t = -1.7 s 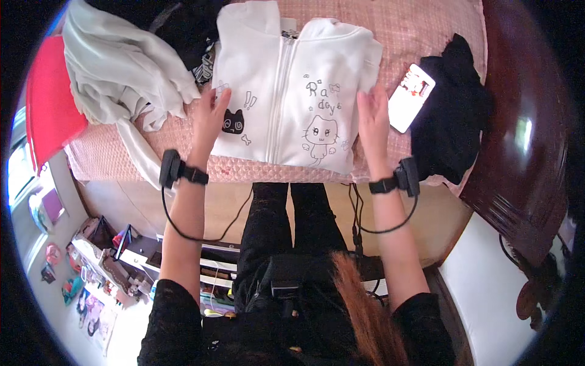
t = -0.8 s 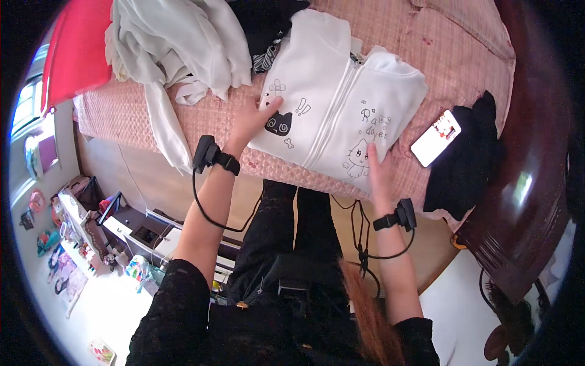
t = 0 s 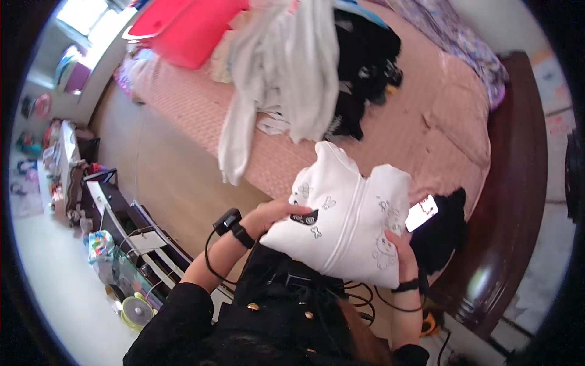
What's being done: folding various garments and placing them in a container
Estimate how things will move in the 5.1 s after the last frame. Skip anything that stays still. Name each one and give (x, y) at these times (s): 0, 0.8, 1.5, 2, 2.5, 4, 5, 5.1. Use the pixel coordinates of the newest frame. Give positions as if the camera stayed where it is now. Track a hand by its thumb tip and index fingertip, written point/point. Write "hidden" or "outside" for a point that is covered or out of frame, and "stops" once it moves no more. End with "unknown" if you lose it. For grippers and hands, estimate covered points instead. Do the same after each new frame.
white zip hoodie with cat drawings: (347, 220) (123, 161) (112, 38) outside (188, 34) stops
white sweatshirt with red logo: (288, 69) (288, 69) (288, 69) (288, 69) (288, 69) (288, 69) (293, 56) (285, 49)
left hand: (313, 210)/(320, 207) (102, 179)/(111, 172) (88, 53)/(96, 47) outside (170, 33)/(175, 36) (145, 44)/(150, 38) (144, 57)/(152, 50) (165, 60)/(176, 45)
right hand: (387, 232)/(386, 218) (124, 146)/(135, 142) (129, 19)/(134, 19) outside (204, 21)/(207, 23) (160, 20)/(174, 11) (328, 18)/(337, 19) (325, 12)/(331, 11)

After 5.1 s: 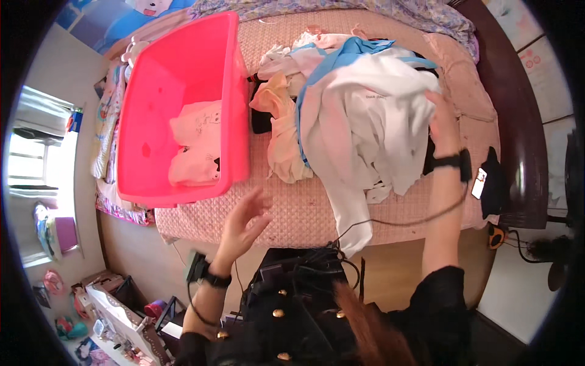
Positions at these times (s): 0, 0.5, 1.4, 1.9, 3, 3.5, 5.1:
white sweatshirt with red logo: (366, 124) (382, 248) (369, 305) (441, 321) (459, 337) (465, 300) (440, 213)
left hand: (268, 220)/(256, 188) (321, 199)/(326, 187) (267, 272)/(284, 245) (475, 329)/(504, 261) unknown
right hand: (426, 92)/(421, 84) (434, 321)/(440, 308) (491, 354)/(508, 336) unknown

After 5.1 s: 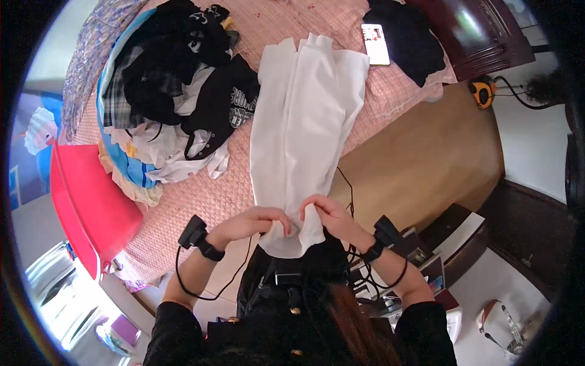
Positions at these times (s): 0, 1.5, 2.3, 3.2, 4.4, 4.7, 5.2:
white sweatshirt with red logo: (302, 133) outside (332, 68) (303, 75) (310, 85) (312, 85) (320, 114)

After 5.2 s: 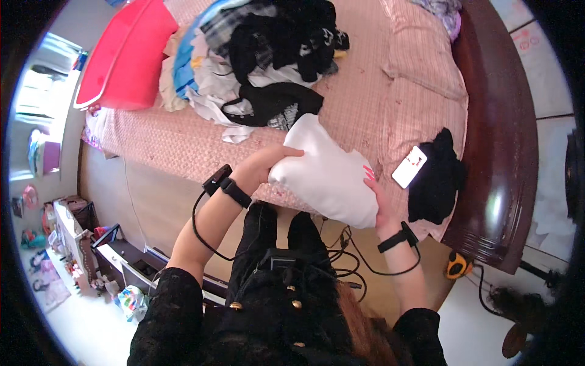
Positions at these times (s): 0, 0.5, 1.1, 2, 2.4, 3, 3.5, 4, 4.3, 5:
white sweatshirt with red logo: (329, 174) (212, 179) (62, 95) (129, 74) (131, 85) (138, 78) (143, 80) (110, 71) stops
pink plastic storage bin: (128, 55) (128, 55) (128, 55) (128, 55) (128, 55) (130, 75) (125, 74) (129, 73) (123, 69) (118, 67)
left hand: (302, 152)/(306, 157) (137, 179)/(152, 175) (28, 138)/(32, 130) (96, 86)/(104, 87) (93, 95)/(86, 86) (93, 108)/(80, 110) (93, 109)/(79, 110) (84, 110)/(77, 104) (92, 117)/(91, 118) (84, 113)/(85, 112)
right hand: (365, 179)/(351, 177) (208, 171)/(205, 170) (48, 67)/(53, 66) (125, 49)/(132, 50) (132, 83)/(132, 69) (127, 102)/(123, 100) (138, 110)/(140, 110) (108, 46)/(110, 42) (145, 80)/(153, 73) (199, 125)/(216, 120)

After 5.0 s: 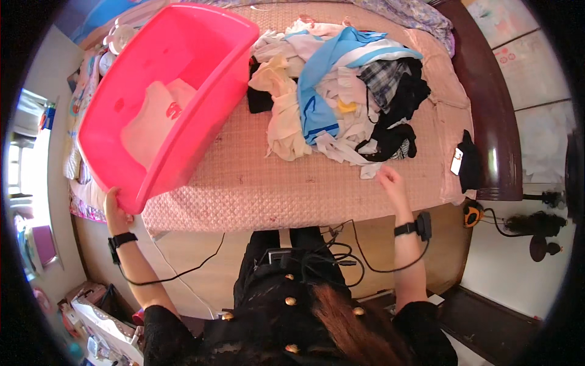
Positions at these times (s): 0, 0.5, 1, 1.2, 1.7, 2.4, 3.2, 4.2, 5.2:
yellow garment: (346, 106) (346, 106) (346, 106) (346, 106) (346, 106) (346, 106) (379, 68) hidden (441, 143)
white garment with black stripes: (346, 146) (348, 119) (371, 91) (388, 84) (433, 60) (434, 81) (427, 130) stops
left hand: (118, 188)/(118, 186) (193, 248)/(179, 245) (224, 253)/(212, 245) (229, 239)/(221, 230) (221, 202)/(219, 194) (235, 178)/(234, 169) (235, 201)/(232, 192) (446, 83)/(444, 15) unknown
right hand: (378, 173)/(382, 165) (348, 119)/(344, 118) (377, 83)/(373, 80) (390, 85)/(389, 81) (471, 43)/(468, 40) (488, 41)/(485, 35) (378, 84)/(376, 74) unknown

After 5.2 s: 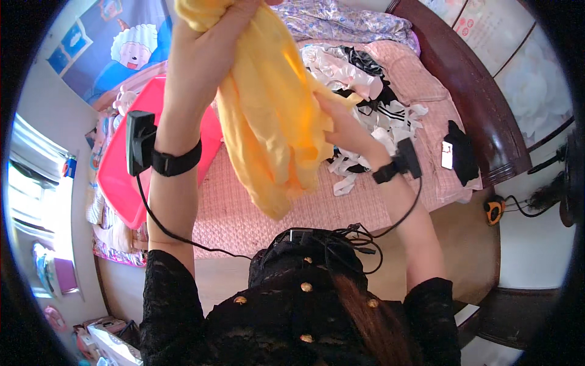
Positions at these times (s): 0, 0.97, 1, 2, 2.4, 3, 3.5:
yellow garment: (270, 114) (255, 203) (254, 204) (275, 179) (273, 173) (264, 148) (252, 168)
white garment with black stripes: (388, 124) (388, 124) (388, 124) (388, 124) (376, 142) (381, 101) (381, 101)
pile of mixed clothes: (343, 82) (309, 104) (306, 104) (310, 93) (313, 80) stops
left hand: outside/(259, 0) (263, 182)/(258, 173) (272, 184)/(263, 174) (295, 118)/(281, 110) (262, 146)/(259, 147) (244, 114)/(249, 121) (217, 125)/(221, 117)
right hand: (313, 128)/(310, 95) (336, 171)/(351, 164) (335, 171)/(353, 161) (343, 111)/(344, 106) (377, 153)/(394, 156) (348, 108)/(343, 95) (338, 186)/(333, 172)

